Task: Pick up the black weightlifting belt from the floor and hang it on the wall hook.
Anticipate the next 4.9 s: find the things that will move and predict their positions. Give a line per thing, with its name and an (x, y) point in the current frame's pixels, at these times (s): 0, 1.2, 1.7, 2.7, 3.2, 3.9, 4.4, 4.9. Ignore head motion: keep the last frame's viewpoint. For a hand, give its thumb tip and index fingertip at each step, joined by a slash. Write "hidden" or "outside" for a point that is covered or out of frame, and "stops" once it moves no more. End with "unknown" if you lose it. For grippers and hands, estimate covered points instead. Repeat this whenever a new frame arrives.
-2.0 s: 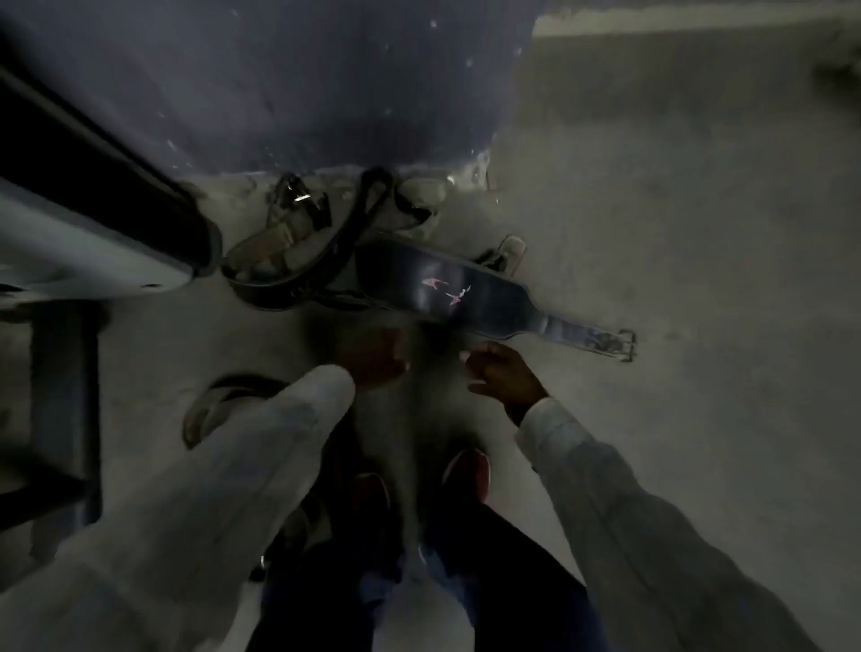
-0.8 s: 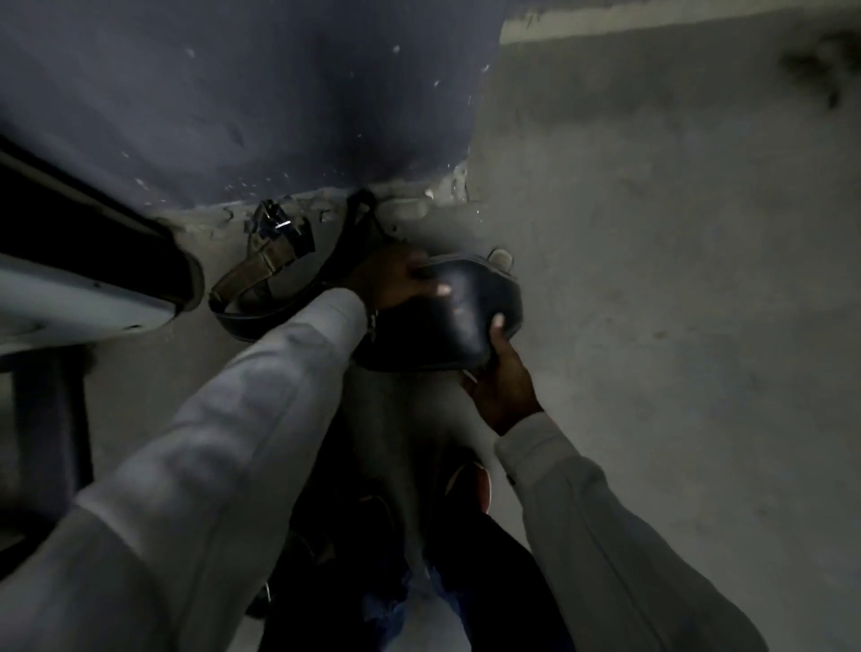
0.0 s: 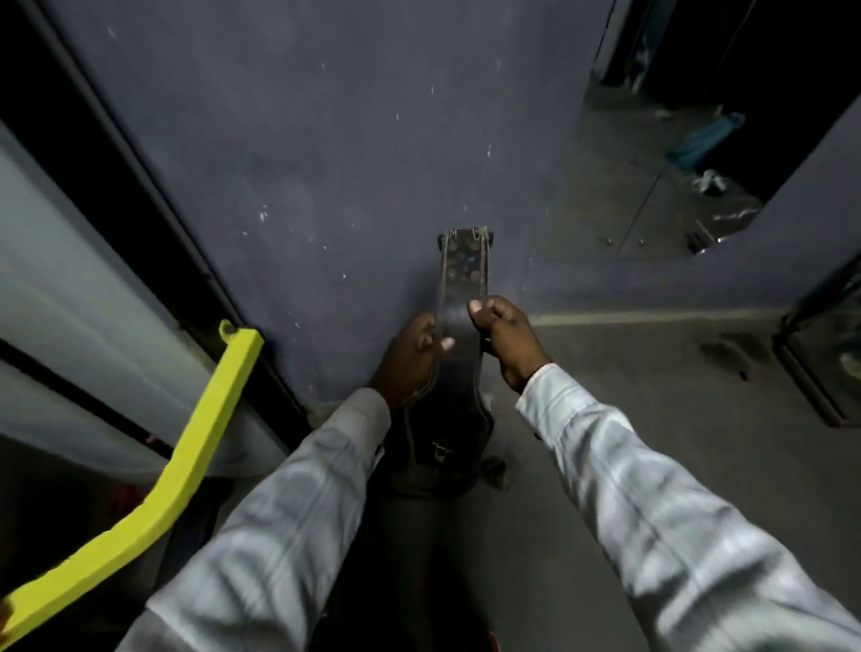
wide black weightlifting belt with red logo: (447, 423) (447, 204) (470, 173) (404, 82) (376, 64) (467, 76) (481, 57) (508, 38)
left hand: (446, 345)/(448, 343) outside outside unknown
right hand: (467, 307)/(479, 321) outside outside (436, 123)/(431, 59) (419, 63)/(416, 77) outside outside outside

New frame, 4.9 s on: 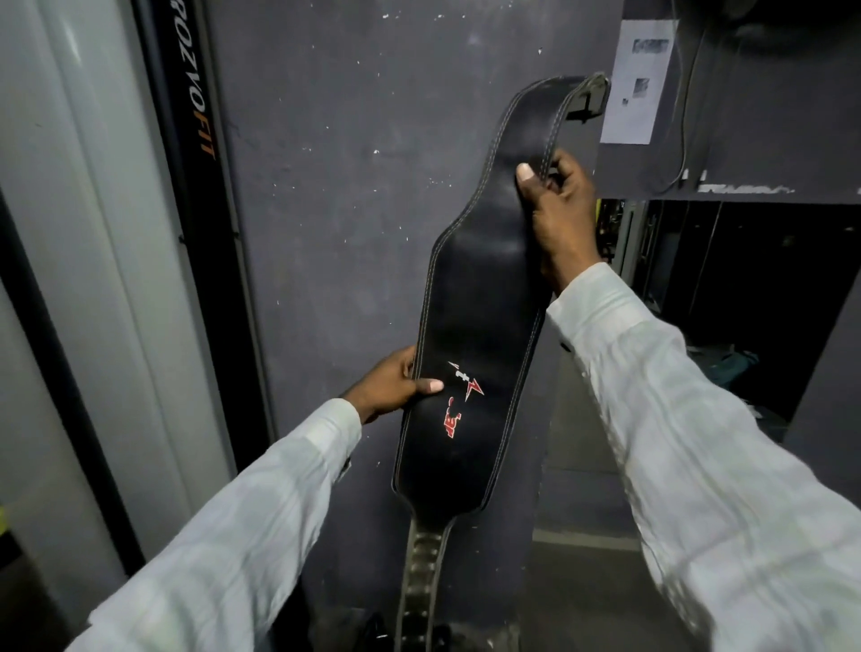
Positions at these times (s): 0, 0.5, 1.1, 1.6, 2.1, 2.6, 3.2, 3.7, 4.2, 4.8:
wide black weightlifting belt with red logo: (474, 343) (468, 348) (474, 426) (466, 411) (461, 343) (486, 272) (476, 270) (470, 264) (480, 262) (481, 258)
left hand: (440, 386)/(446, 357) (452, 365)/(451, 355) (493, 241)/(490, 233) (459, 143)/(456, 153) (485, 117)/(478, 103) outside (489, 40)/(479, 3) (464, 195)/(453, 160) (458, 229)/(443, 197) (458, 290)/(441, 256)
right hand: (518, 175)/(523, 161) (510, 181)/(515, 163) (511, 184)/(513, 175) (470, 175)/(474, 157) (485, 118)/(498, 96) outside (492, 26)/outside (476, 185)/(487, 185) (481, 222)/(498, 223) (474, 287)/(488, 282)

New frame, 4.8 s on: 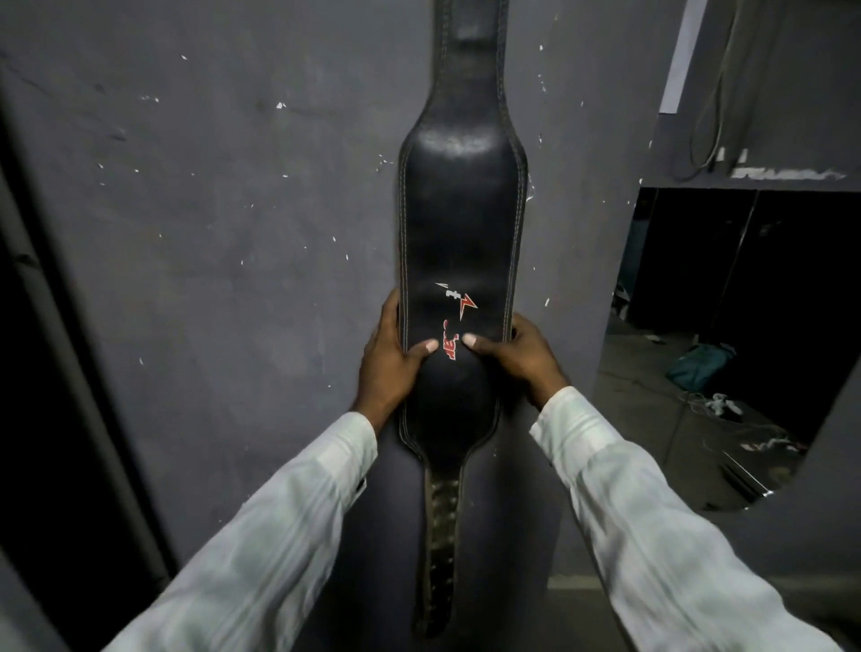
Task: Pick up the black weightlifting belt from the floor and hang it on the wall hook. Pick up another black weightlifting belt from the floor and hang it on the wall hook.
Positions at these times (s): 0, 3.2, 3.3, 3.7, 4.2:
wide black weightlifting belt with red logo: (460, 269) (480, 269) stops

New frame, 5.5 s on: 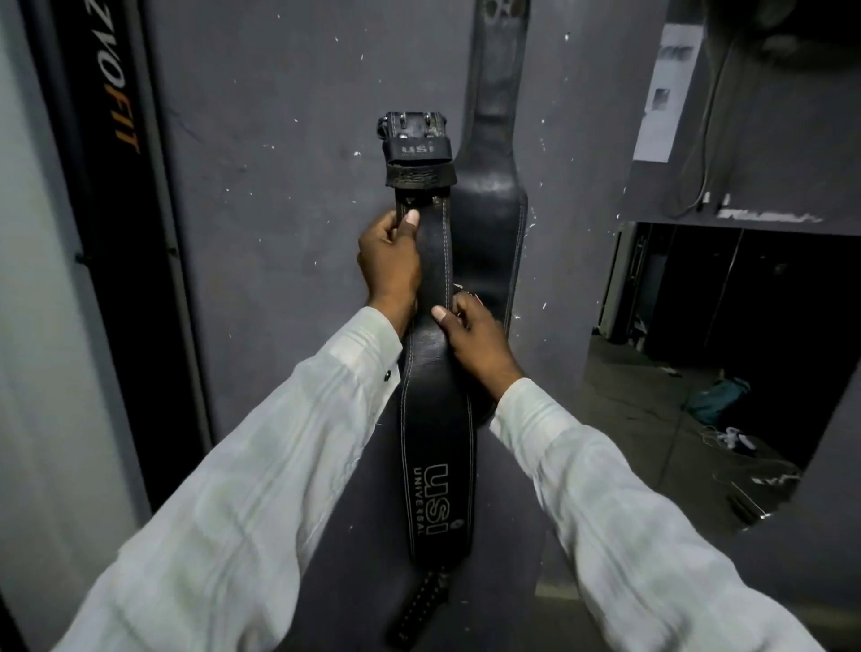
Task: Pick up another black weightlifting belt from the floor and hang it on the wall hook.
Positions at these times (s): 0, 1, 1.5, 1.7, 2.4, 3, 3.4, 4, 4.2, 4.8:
black USI weightlifting belt: (437, 430) (435, 386) (435, 369) (438, 374) (438, 407) (432, 398) (428, 387) (404, 387) (410, 385) (417, 399)
left hand: (413, 216)/(413, 241) (391, 148)/(387, 169) (391, 132)/(390, 148) (395, 138)/(394, 150) (476, 167)/(477, 157) (441, 352)/(445, 317) (419, 399)/(430, 362) (393, 404)/(398, 374) (386, 432)/(396, 415) (388, 473)/(388, 466)
right hand: (436, 311)/(455, 326) (426, 356)/(439, 322) (439, 376)/(453, 343) (442, 385)/(464, 345) (480, 193)/(481, 176) (496, 188)/(503, 169) (494, 173)/(496, 166) (484, 174)/(487, 166) (485, 176)/(488, 171) (485, 192)/(489, 184)

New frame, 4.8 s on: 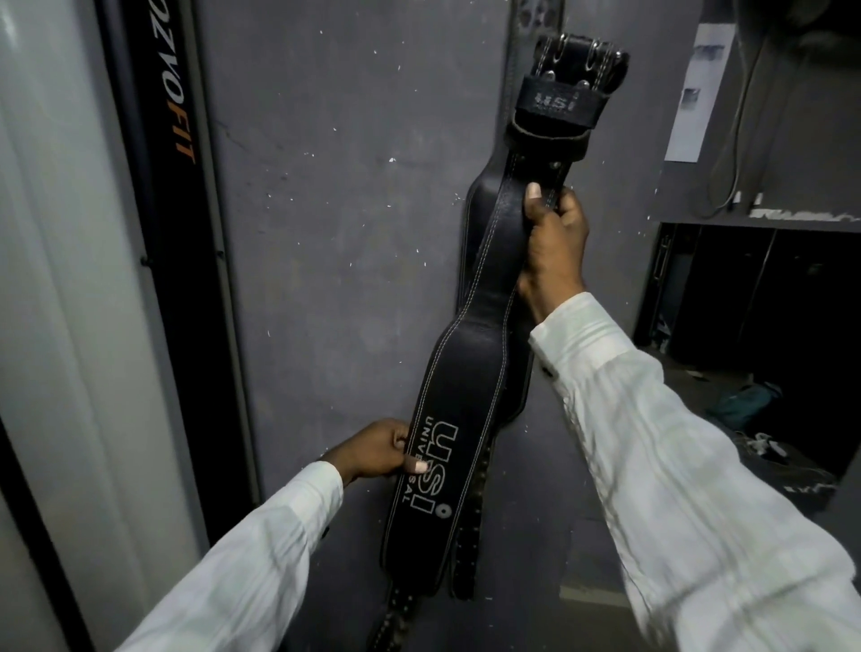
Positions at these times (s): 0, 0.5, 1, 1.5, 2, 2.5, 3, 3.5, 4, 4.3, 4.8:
black USI weightlifting belt: (455, 394) (472, 440) (458, 463) (430, 410) (459, 291) (443, 274) (449, 274) (451, 273) stops
left hand: (426, 465)/(426, 458) (479, 125)/(486, 155) (469, 165)/(454, 133) (437, 105)/(426, 82) outside outside (464, 77)/(455, 30) (453, 184)/(450, 154) (446, 250)/(430, 214) (440, 300)/(424, 263) (440, 340)/(425, 314)
right hand: (523, 196)/(526, 188) (482, 243)/(480, 231) (504, 173)/(533, 130) (477, 105)/(500, 81) outside outside (476, 73)/(488, 59) (461, 183)/(471, 185) (455, 247)/(477, 234) (453, 281)/(467, 278) (440, 342)/(458, 326)

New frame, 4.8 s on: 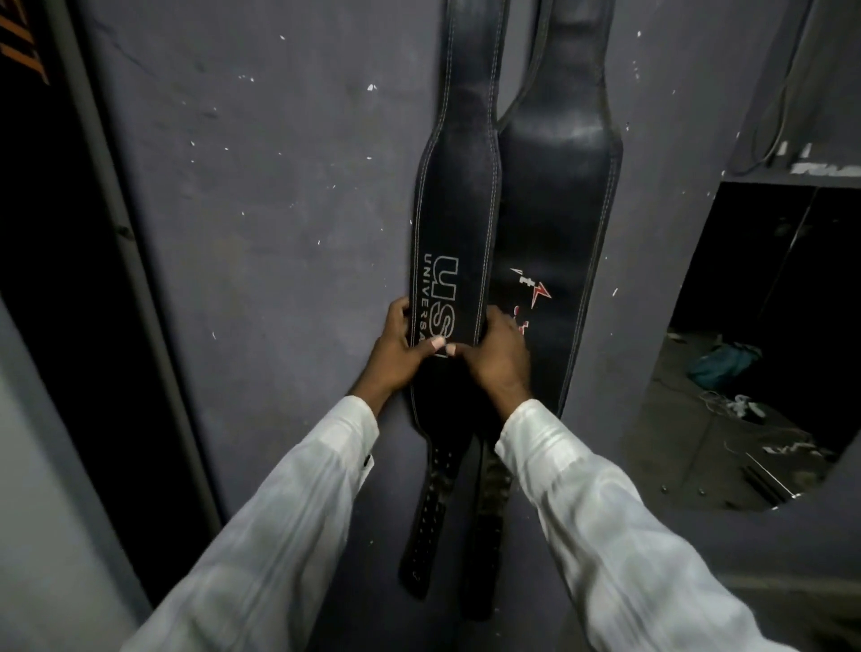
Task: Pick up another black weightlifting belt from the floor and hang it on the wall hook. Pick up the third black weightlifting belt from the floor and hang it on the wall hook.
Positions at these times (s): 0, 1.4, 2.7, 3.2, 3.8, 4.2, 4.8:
black USI weightlifting belt: (453, 242) (503, 248) stops
black USI weightlifting belt with loose keeper loop: hidden outside outside outside outside outside (502, 550)
left hand: (445, 345)/(422, 308) outside outside outside (417, 617)/(404, 559) (415, 447)/(391, 381) (440, 287)/(420, 214)
right hand: (446, 348)/(468, 324) outside outside outside (428, 570)/(440, 582) (450, 440)/(439, 396) (478, 339)/(506, 385)

